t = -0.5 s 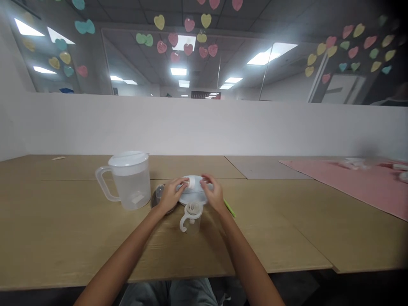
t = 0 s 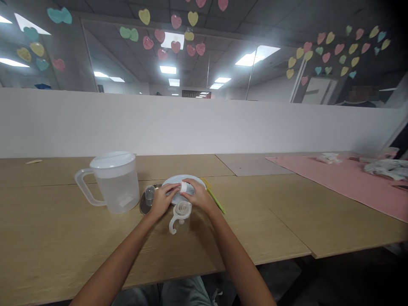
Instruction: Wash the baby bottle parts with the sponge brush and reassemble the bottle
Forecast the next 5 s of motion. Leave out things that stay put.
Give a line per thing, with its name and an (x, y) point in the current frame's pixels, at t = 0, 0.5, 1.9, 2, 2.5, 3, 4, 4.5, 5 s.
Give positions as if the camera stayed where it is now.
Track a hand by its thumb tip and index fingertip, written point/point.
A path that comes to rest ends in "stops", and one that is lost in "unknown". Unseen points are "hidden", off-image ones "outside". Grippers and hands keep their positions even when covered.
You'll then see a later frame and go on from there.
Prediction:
white collar with nipple and straw: (184, 187) (185, 186) (185, 206) (188, 200) (184, 203) stops
left hand: (179, 189)/(181, 185) (179, 188)/(181, 185) (185, 215)/(181, 197) (184, 215)/(181, 197) (184, 214)/(181, 196) (185, 212)/(180, 200) stops
right hand: (182, 193)/(182, 181) (183, 191)/(182, 179) (183, 212)/(184, 197) (184, 207)/(185, 194) (182, 207)/(183, 197) (186, 205)/(186, 199) (192, 197)/(187, 191) (191, 202)/(188, 199) (193, 197)/(187, 195)

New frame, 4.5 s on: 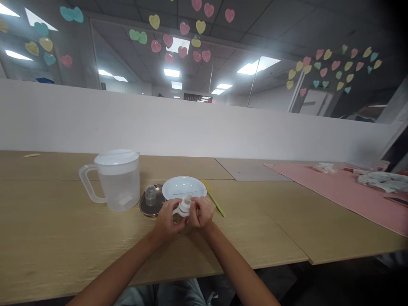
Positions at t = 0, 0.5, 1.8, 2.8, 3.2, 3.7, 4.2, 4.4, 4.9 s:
left hand: (185, 216)/(181, 200) (185, 216)/(182, 202) (183, 216)/(181, 194) (184, 215)/(182, 193) (183, 215)/(179, 191) (184, 214)/(180, 191) (184, 213)/(181, 193) (175, 206)/(175, 191) (154, 197)/(155, 185)
right hand: (193, 204)/(190, 200) (194, 198)/(189, 196) (181, 205)/(182, 198) (191, 207)/(186, 190) (187, 209)/(186, 186) (181, 206)/(183, 192) (181, 204)/(181, 194) stops

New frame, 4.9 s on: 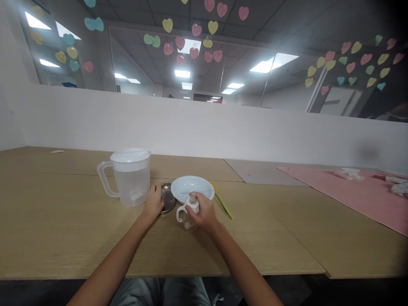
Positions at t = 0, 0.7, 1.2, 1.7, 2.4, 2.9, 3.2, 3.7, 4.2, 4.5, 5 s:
clear dome bottle cap: (160, 194) (195, 197) (193, 199) (193, 198) (191, 199) (192, 199) (196, 199) (220, 189) (205, 188) hidden hidden
left hand: (163, 195)/(164, 184) (194, 203)/(195, 189) (190, 203)/(191, 192) (188, 205)/(190, 191) (186, 205)/(187, 191) (192, 221)/(184, 191) (193, 221)/(191, 195) stops
right hand: (187, 206)/(188, 195) (188, 204)/(196, 186) (188, 203)/(194, 188) (187, 203)/(195, 188) (185, 203)/(193, 187) (184, 205)/(193, 188) (186, 204)/(196, 190) (209, 191)/(223, 182) (208, 196)/(202, 181) (206, 198)/(200, 183) (206, 192)/(203, 192)

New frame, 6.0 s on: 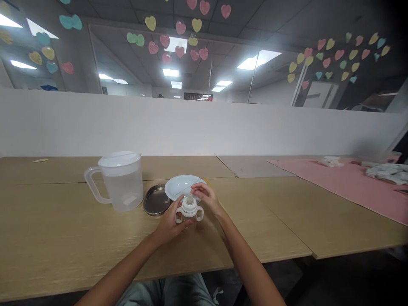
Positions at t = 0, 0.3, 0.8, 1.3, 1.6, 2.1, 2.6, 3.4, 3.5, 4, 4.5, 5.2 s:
white collar with nipple and straw: (189, 203) (187, 200) (195, 189) (191, 197) (192, 194) (192, 193) (190, 193) (201, 161) (203, 158) (197, 175) (199, 178) (197, 182)
right hand: (193, 194)/(191, 188) (193, 205)/(191, 182) (195, 194)/(197, 177) (190, 205)/(188, 182) (191, 202)/(191, 180) (190, 200)/(192, 180) (187, 200)/(190, 180) (196, 166)/(205, 151) (198, 162)/(207, 149) (193, 180)/(197, 168) (193, 182)/(198, 175) (194, 186)/(197, 181)

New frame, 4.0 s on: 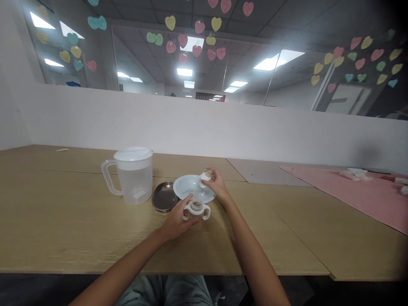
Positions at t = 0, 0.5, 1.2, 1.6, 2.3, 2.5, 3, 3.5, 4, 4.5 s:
white collar with nipple and straw: (206, 177) (208, 180) (206, 184) (206, 183) (206, 186) (206, 186) (206, 190) (204, 195) stops
left hand: (199, 219)/(193, 195) (199, 219)/(194, 195) (199, 219)/(194, 194) (200, 219)/(194, 195) (199, 219)/(194, 196) (199, 220)/(194, 196) (200, 220)/(194, 197) (177, 200)/(174, 189) (114, 183)/(102, 181) (116, 176)/(119, 180)
right hand: (202, 181)/(207, 170) (202, 183)/(208, 176) (202, 187)/(206, 182) (208, 187)/(206, 185) (206, 186)/(203, 178) (205, 185)/(205, 181) (206, 188)/(206, 181) (207, 191)/(206, 193) (226, 184)/(223, 184) (228, 190)/(225, 190)

